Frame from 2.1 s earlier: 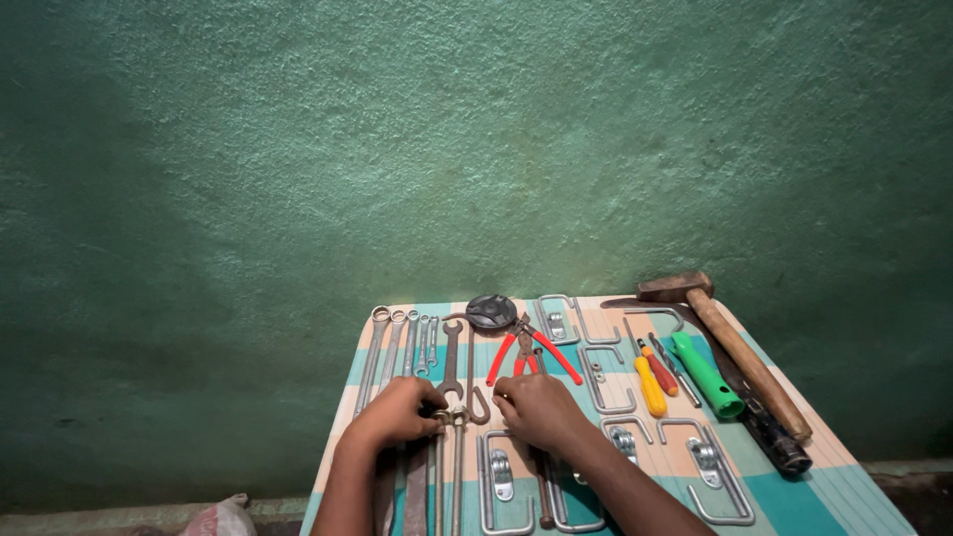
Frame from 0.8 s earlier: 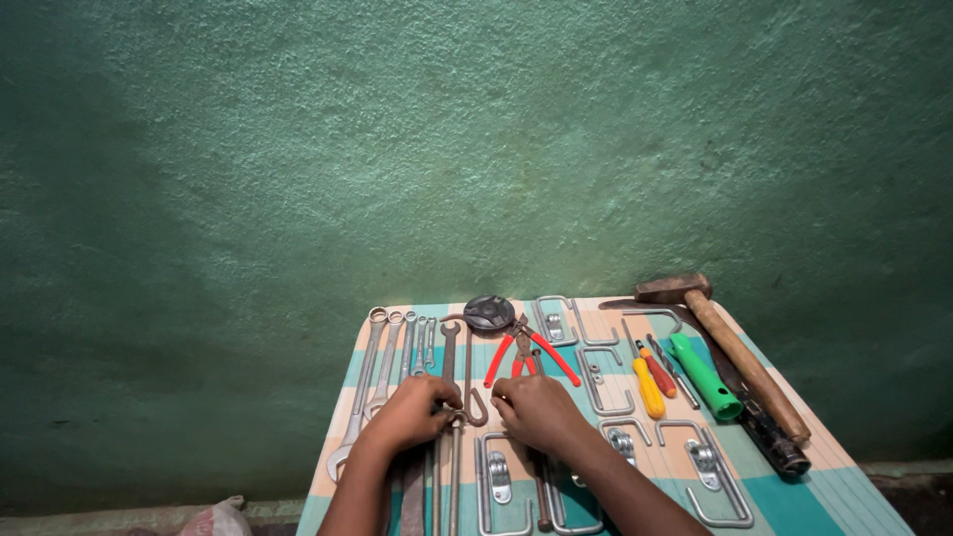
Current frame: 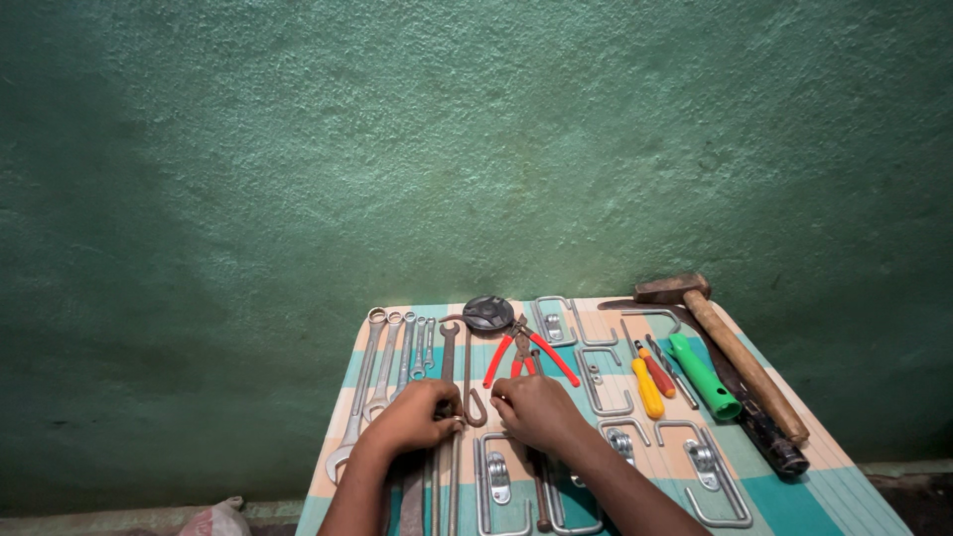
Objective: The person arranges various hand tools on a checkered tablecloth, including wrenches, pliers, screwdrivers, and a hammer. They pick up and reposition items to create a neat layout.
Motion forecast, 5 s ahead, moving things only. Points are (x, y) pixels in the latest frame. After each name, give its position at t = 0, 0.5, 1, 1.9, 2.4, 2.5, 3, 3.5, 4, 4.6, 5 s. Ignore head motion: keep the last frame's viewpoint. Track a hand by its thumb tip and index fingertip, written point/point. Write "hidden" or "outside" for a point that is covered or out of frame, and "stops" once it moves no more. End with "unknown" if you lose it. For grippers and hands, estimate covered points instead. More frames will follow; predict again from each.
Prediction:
left hand: (456, 427)/(455, 412) (459, 424)/(454, 414) (470, 434)/(466, 398) (477, 459)/(473, 386) stops
right hand: (495, 401)/(497, 396) (498, 397)/(501, 393) (554, 351)/(555, 349) (684, 373)/(699, 361) (689, 376)/(702, 359) (689, 377)/(701, 359) (680, 360)/(694, 344) (634, 369)/(655, 362) (635, 389)/(657, 377) (671, 303)/(720, 274) (643, 319)/(691, 271)

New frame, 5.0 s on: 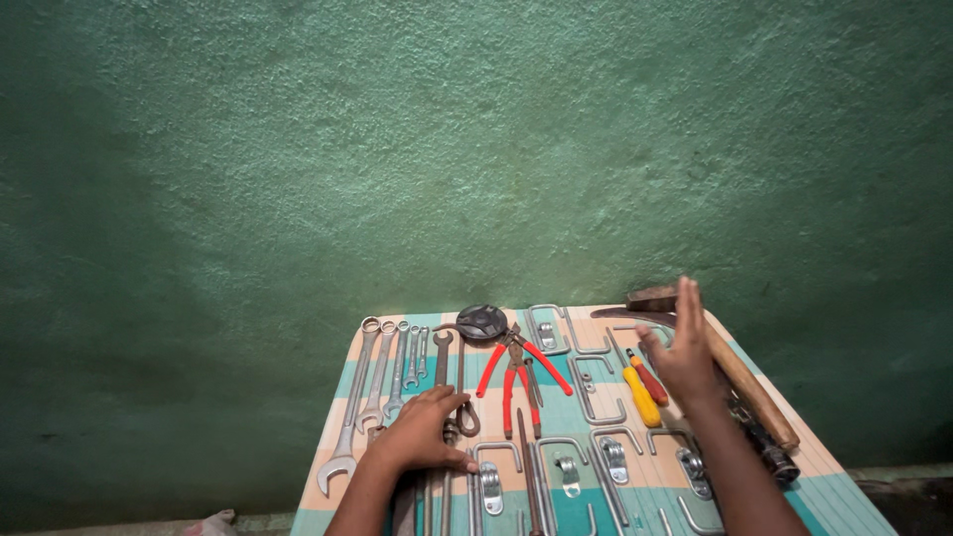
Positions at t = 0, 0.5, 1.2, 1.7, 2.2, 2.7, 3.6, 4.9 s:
left hand: (470, 475)/(466, 395) (470, 476)/(464, 394) (471, 477)/(465, 396) (473, 475)/(468, 395) (503, 520)/(527, 461) (508, 520)/(530, 479) outside/(478, 429) outside/(484, 436)
right hand: (636, 328)/(683, 280) (575, 403)/(596, 399) (590, 405)/(601, 407) (571, 396)/(577, 380) (566, 398)/(564, 379) (567, 398)/(569, 385) stops

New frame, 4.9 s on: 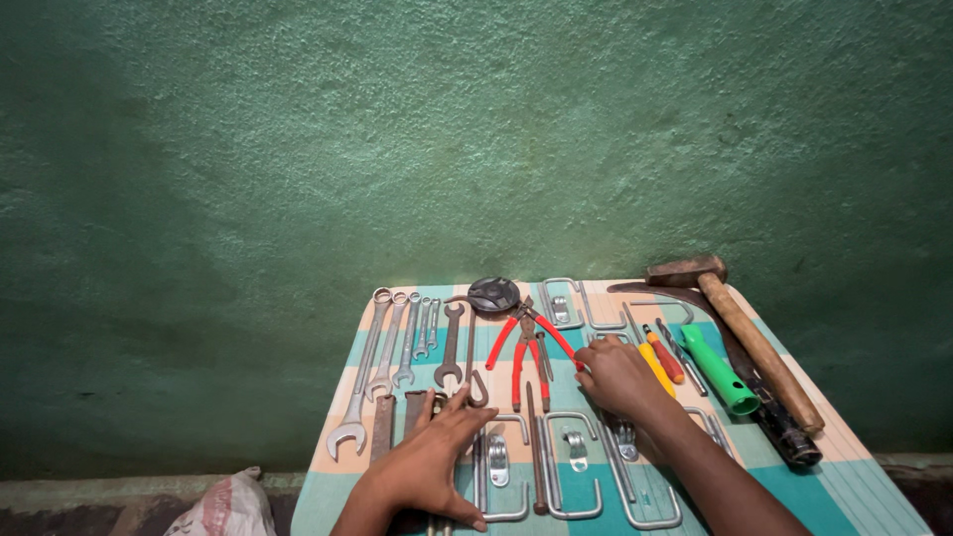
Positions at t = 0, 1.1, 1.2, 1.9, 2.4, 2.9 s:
left hand: (480, 532)/(491, 409) (479, 528)/(491, 411) (479, 527)/(491, 410) (482, 400)/(468, 356) (486, 411)/(469, 363) (452, 362)/(448, 356)

